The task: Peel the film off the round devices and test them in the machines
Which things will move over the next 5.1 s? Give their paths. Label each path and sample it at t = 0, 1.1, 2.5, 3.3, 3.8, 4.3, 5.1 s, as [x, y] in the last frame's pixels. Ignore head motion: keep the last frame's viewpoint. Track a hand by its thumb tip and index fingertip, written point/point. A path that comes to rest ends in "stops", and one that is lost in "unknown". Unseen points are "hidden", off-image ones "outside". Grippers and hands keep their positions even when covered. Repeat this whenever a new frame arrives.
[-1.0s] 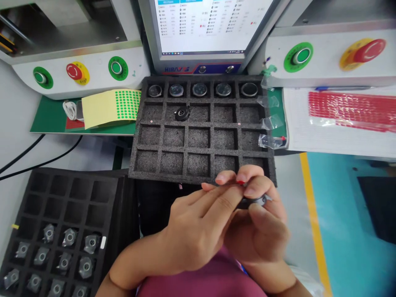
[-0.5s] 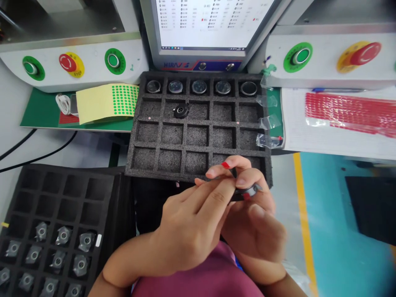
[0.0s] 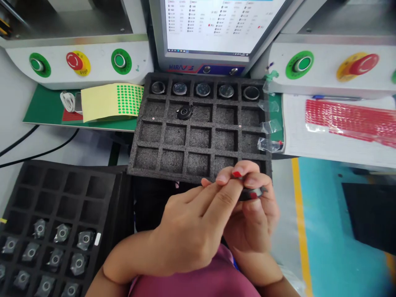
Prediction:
round black smartwatch: [249, 193] [254, 195] [198, 135] [200, 138] stops
round black smartwatch: [184, 111] [184, 111] [184, 111] [208, 104] [212, 102] hidden [249, 181]
small red sticker: [237, 174] [233, 186] [261, 160] [245, 165] [236, 169] [233, 194] [242, 202]
left hand: [234, 203]/[247, 187] [239, 231]/[242, 207] [197, 133]/[194, 134] [188, 112]/[182, 114] [195, 108]/[190, 107] [225, 162]/[216, 151] [233, 206]/[255, 164]
right hand: [248, 197]/[245, 191] [267, 198]/[248, 193] [262, 160]/[269, 163] [241, 164]/[257, 165] [234, 170]/[248, 171] [230, 193]/[257, 193] [238, 198]/[266, 211]

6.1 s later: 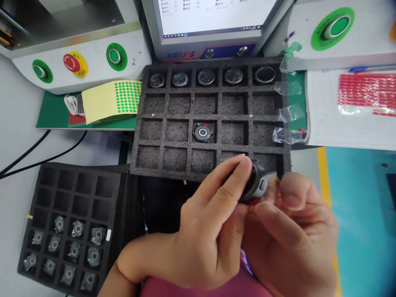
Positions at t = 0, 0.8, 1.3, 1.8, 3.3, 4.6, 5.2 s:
round black smartwatch: [255, 182] [243, 169] [234, 174] [240, 189] [242, 203] [226, 201] [232, 204]
small red sticker: [254, 201] [236, 180] [229, 172] [237, 188] hidden hidden hidden
right hand: [246, 194]/[285, 214] [231, 179]/[268, 181] [240, 173]/[228, 167] [236, 189]/[233, 182] [239, 215]/[230, 205] [230, 212]/[216, 203] [255, 216]/[239, 191]

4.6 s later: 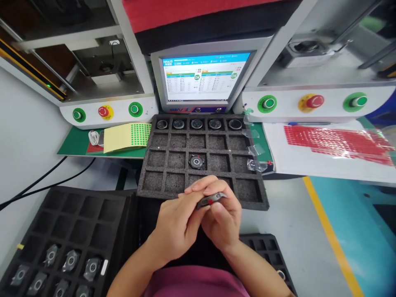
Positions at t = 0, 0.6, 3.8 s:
round black smartwatch: [211, 200] [218, 209] hidden
left hand: [202, 203]/[210, 197] [213, 203]/[217, 177] [158, 134]/[162, 130]
right hand: [212, 203]/[204, 197] [231, 214]/[219, 197] [218, 121]/[219, 116]

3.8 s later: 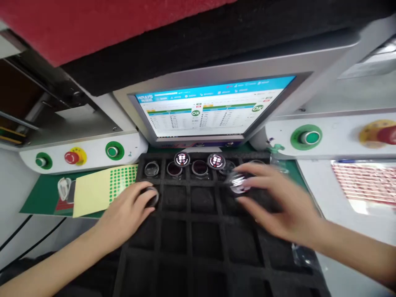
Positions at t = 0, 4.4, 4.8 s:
round black smartwatch: [151, 196] [144, 214] [144, 214]
round black smartwatch: [238, 183] [168, 219] [170, 219]
left hand: [145, 199]/[151, 192] [102, 232]/[117, 218] [168, 218]/[166, 209]
right hand: [240, 190]/[241, 180] [198, 155]/[204, 147] unknown

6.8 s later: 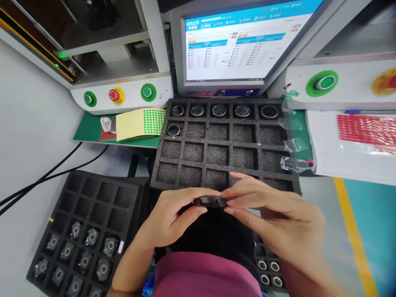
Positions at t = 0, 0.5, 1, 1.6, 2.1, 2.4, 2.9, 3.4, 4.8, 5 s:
round black smartwatch: [174, 130] [174, 130] [184, 140] [203, 160] [211, 208] [216, 212] [221, 213] [232, 201] [216, 179] [219, 182]
round black smartwatch: [210, 202] [195, 147] [202, 143] stops
small red sticker: hidden hidden hidden hidden hidden hidden hidden hidden [270, 177] [258, 172]
small red sticker: hidden hidden hidden hidden hidden hidden hidden hidden [300, 177] [287, 171]
left hand: [206, 207]/[222, 195] [194, 147]/[195, 144] [178, 130]/[172, 124] [205, 154]/[198, 145] [216, 213]/[224, 204] [206, 210]/[219, 204] [211, 211]/[221, 207] [220, 201]/[226, 191] [223, 183]/[219, 177] [231, 185]/[230, 178]
right hand: [222, 204]/[225, 211] [262, 187]/[260, 193] [315, 200]/[320, 205] [265, 199]/[275, 199] [224, 210]/[234, 206] [225, 214]/[231, 208] [229, 215]/[232, 221] [262, 219]/[254, 231] [253, 199]/[293, 181] [249, 199]/[287, 177]

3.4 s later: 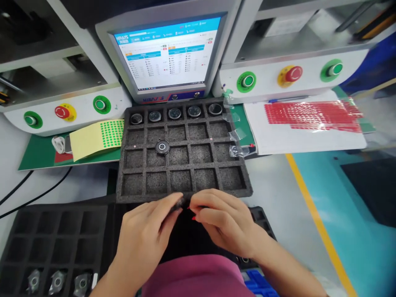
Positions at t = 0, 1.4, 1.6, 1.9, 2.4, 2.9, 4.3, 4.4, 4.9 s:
round black smartwatch: [181, 203] [161, 187] [163, 189] [163, 190] [156, 197] [133, 190] [136, 137] stops
round black smartwatch: [162, 148] [162, 148] [162, 148] [162, 148] [162, 148] [162, 148] [163, 146] [163, 147] [185, 179]
clear protective film: hidden [184, 202] [179, 204] [172, 198] [164, 197] [139, 189] hidden hidden hidden
clear protective film: hidden hidden hidden hidden hidden hidden [237, 134] [232, 136] [213, 184]
small red sticker: hidden [201, 174] [192, 172] [184, 172] [182, 174] [197, 171] hidden hidden [229, 159]
small red sticker: hidden [219, 170] [209, 167] [199, 166] [194, 169] [210, 166] hidden hidden [249, 152]
left hand: [173, 205]/[178, 194] [170, 188]/[172, 181] [176, 188]/[180, 180] [160, 189]/[181, 193] [140, 207]/[171, 191] [130, 187]/[142, 177] [165, 148]/[160, 144] [166, 148]/[161, 147] [180, 165]/[193, 172]
right hand: [203, 214]/[194, 228] [194, 197]/[215, 174] [190, 198]/[210, 172] [183, 195]/[202, 169] [177, 196]/[197, 172] [190, 186]/[212, 170] [245, 132]/[265, 124] [238, 131]/[257, 121] [225, 180]/[251, 156]

